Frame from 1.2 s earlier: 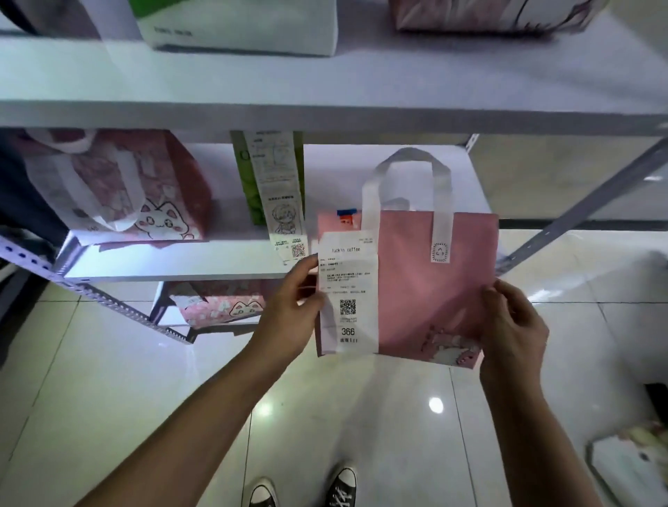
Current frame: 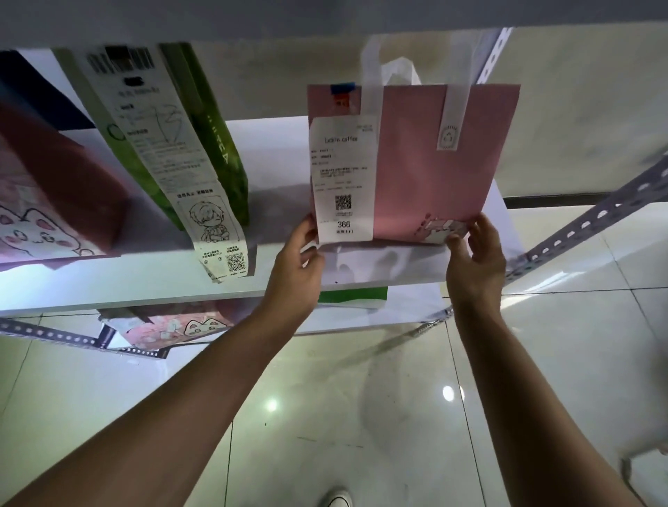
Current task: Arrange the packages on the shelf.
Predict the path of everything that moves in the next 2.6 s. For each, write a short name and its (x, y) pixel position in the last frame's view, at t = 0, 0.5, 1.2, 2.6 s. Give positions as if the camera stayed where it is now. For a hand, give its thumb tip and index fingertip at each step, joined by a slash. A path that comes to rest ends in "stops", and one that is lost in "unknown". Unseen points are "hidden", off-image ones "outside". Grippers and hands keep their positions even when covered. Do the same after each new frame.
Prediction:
left hand: (320, 253)/(320, 214) (308, 252)/(311, 216) (206, 374)/(216, 344) (168, 319)/(152, 305)
right hand: (452, 236)/(472, 211) (452, 242)/(482, 217) (287, 353)/(291, 330) (224, 323)/(231, 296)

